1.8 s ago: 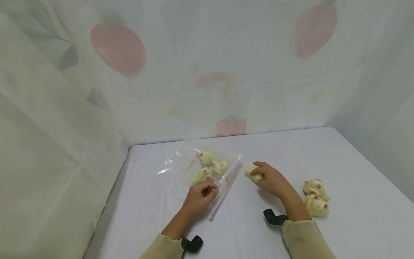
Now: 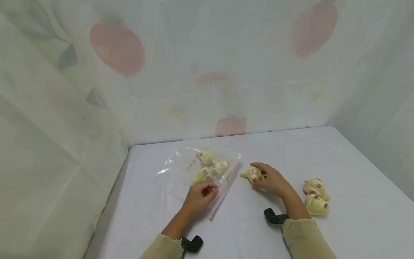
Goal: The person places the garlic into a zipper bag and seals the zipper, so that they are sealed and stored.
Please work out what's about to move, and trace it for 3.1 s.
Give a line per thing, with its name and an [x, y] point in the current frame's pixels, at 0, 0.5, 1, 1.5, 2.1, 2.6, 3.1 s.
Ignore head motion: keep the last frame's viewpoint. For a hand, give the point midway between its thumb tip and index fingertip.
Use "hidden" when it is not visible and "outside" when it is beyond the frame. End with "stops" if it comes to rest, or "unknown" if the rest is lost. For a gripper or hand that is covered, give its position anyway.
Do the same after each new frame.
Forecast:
garlic bulb with purple marks: [253, 174] [252, 173] [251, 175] [242, 175] [231, 180] [231, 178] [220, 173]
right hand: [248, 175] [246, 172] [247, 174] [237, 177] [226, 180] [230, 183] [225, 185]

